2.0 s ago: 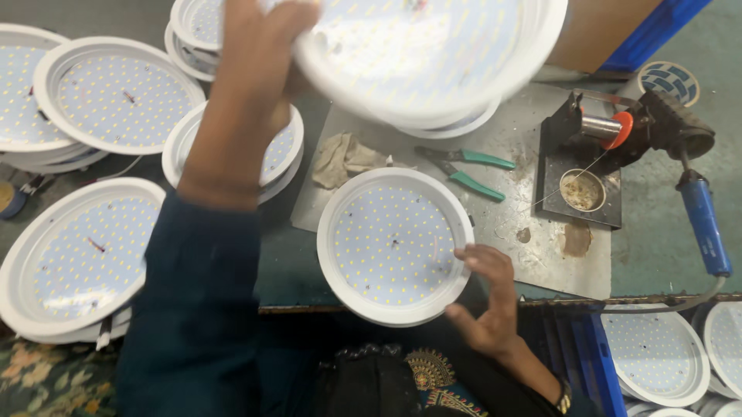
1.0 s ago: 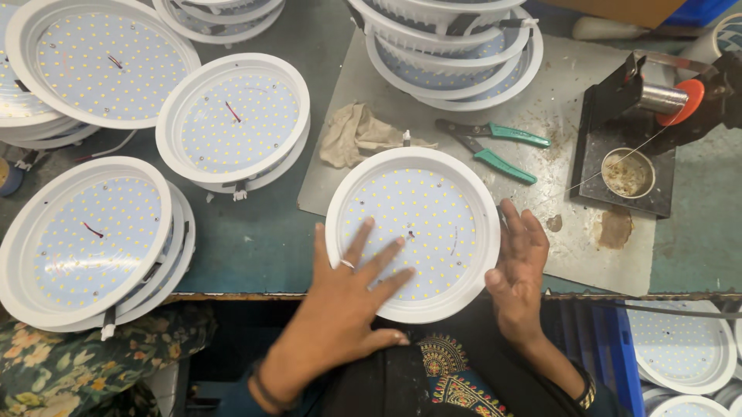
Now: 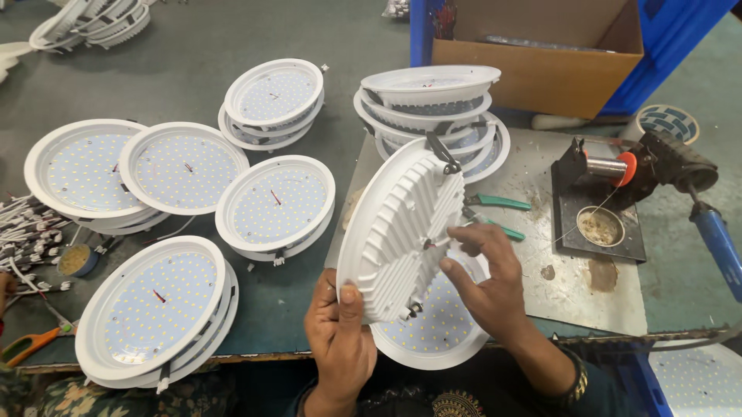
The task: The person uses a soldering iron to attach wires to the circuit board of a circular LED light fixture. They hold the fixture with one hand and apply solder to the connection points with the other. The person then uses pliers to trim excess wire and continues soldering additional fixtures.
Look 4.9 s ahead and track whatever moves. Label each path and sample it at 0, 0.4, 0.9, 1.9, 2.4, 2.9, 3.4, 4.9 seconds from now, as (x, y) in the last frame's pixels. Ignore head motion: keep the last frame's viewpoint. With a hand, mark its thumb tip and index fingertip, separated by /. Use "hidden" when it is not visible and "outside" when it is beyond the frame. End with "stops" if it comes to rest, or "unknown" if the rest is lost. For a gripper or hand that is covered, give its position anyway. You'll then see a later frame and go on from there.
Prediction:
round white LED light fixture: (400, 232) (419, 240) (446, 258) (440, 258) (495, 304) (433, 313) (419, 305) (418, 301)
left hand: (352, 292)/(363, 284) (412, 312)/(385, 308) (439, 331)/(408, 322) (426, 324)/(407, 313) (439, 378)/(418, 381) (379, 351)/(360, 352) (359, 336)/(365, 322) (410, 292)/(406, 289)
right hand: (443, 263)/(451, 237) (462, 267)/(454, 269) (466, 272)/(474, 273) (467, 284)/(478, 269) (513, 327)/(492, 308) (496, 403)/(478, 383) (473, 363)/(469, 332) (421, 385)/(426, 364)

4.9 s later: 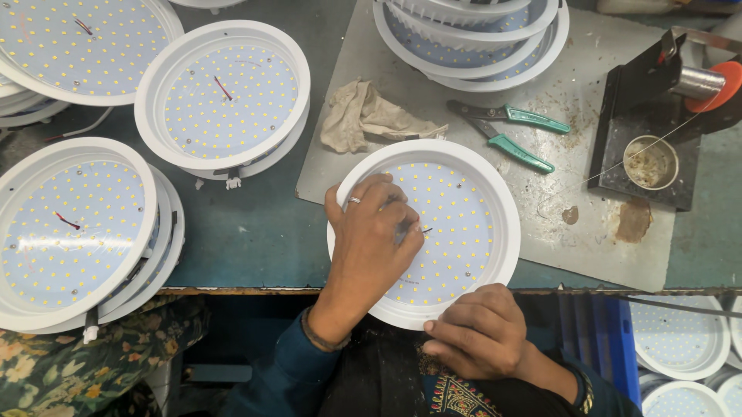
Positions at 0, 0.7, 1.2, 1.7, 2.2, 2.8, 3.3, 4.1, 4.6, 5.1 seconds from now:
blue-handled soldering iron: hidden hidden hidden hidden hidden outside outside outside (729, 268) (729, 273)
left hand: (420, 231)/(414, 227) (416, 248)/(418, 241) (417, 243)/(410, 243) (411, 243)/(411, 242) (415, 238)/(408, 240) (417, 235)/(408, 232) (418, 233)/(412, 232) (421, 235)/(413, 231) stops
right hand: (420, 341)/(430, 323) (425, 327)/(430, 320) (425, 326)/(429, 319) (484, 310)/(494, 303) (668, 257)/(684, 247) outside outside outside outside/(729, 257) outside/(728, 260)

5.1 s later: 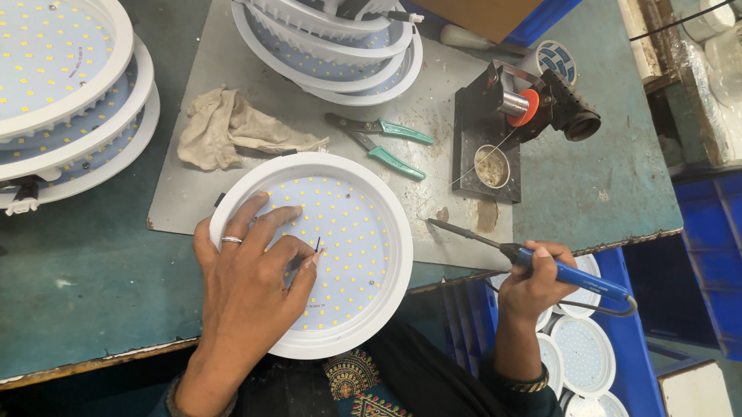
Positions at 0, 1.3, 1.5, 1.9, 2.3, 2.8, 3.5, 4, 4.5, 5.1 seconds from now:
round white LED light fixture: (311, 255) (320, 256) (319, 256) (318, 255) (318, 255) (318, 254) (300, 260) (283, 264) (332, 208) (328, 247)
blue-handled soldering iron: (533, 259) (515, 265) (464, 258) (453, 259) (459, 272) (455, 267) (495, 244) (546, 242) (651, 205) hidden
left hand: (313, 261)/(303, 261) (312, 264)/(304, 261) (311, 264)/(304, 261) (312, 263)/(305, 261) (312, 263)/(303, 261) (312, 262)/(302, 260) (279, 304)/(263, 265) (225, 312)/(204, 289) (278, 155)/(303, 110) (318, 253)/(328, 240)
right hand: (542, 252)/(531, 250) (540, 257)/(527, 253) (487, 246)/(481, 241) (475, 245)/(471, 238) (473, 262)/(470, 253) (475, 255)/(469, 248) (519, 240)/(509, 225) (563, 260)/(566, 224) (649, 200)/(647, 196) (523, 197)/(531, 180)

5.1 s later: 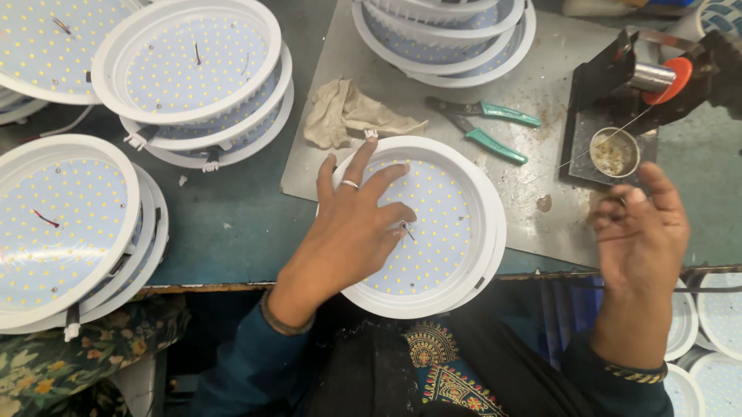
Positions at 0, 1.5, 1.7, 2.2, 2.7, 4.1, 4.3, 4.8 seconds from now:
green-handled pliers: (480, 123) (571, 229) (557, 234) (535, 264) (523, 255) (523, 260) stops
left hand: (399, 232)/(408, 220) (394, 235)/(394, 227) (392, 234)/(391, 230) (399, 236)/(398, 227) (402, 234)/(401, 227) stops
right hand: (635, 195)/(649, 176) (546, 287)/(497, 228) (547, 285)/(478, 228) (504, 291)/(474, 267) (488, 282)/(462, 262) (483, 287)/(471, 267) (489, 285)/(472, 267) (495, 297)/(463, 271)

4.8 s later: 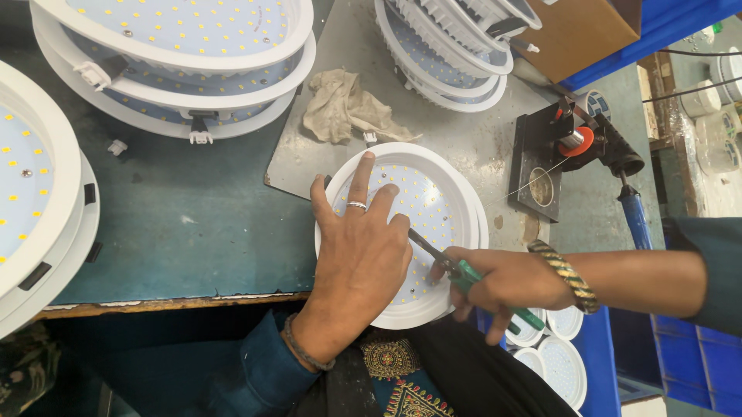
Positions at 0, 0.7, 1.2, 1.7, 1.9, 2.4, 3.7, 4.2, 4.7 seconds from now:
blue-handled soldering iron: (632, 208) (632, 208) (632, 208) hidden hidden hidden hidden (513, 261) (505, 263)
green-handled pliers: (464, 275) (516, 175) (472, 159) (464, 167) stops
left hand: (403, 241)/(395, 229) (405, 241)/(400, 235) (400, 235)/(390, 234) (402, 239)/(396, 239) (400, 240)/(395, 237) (391, 241)/(387, 240) (390, 236)/(380, 232) stops
right hand: (473, 304)/(431, 279) (498, 184)/(490, 165) (479, 202)/(488, 159) (447, 273)/(447, 257) (432, 283)/(434, 268) (440, 298)/(448, 281) (612, 274)/(602, 273) (527, 258)/(516, 255) (513, 261)/(499, 257)

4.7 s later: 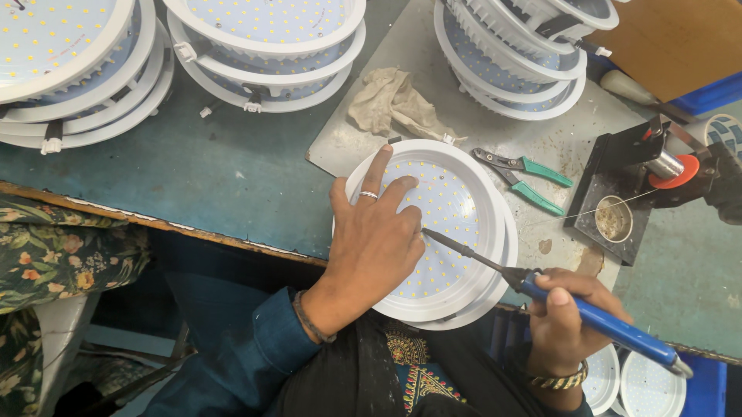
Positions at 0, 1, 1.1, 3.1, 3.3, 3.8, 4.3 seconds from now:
round white LED light fixture: (504, 266) (504, 266) (504, 266) (504, 266) (419, 256) (416, 260) (421, 252)
blue-handled soldering iron: (543, 290) (553, 292) (558, 289) (553, 263) (539, 252) (563, 256) (547, 245)
right hand: (559, 290)/(547, 285) (574, 290)/(562, 283) (581, 290)/(568, 285) (516, 294)/(533, 269) (485, 278)/(510, 267) (481, 280)/(533, 264) (484, 278)/(523, 254)

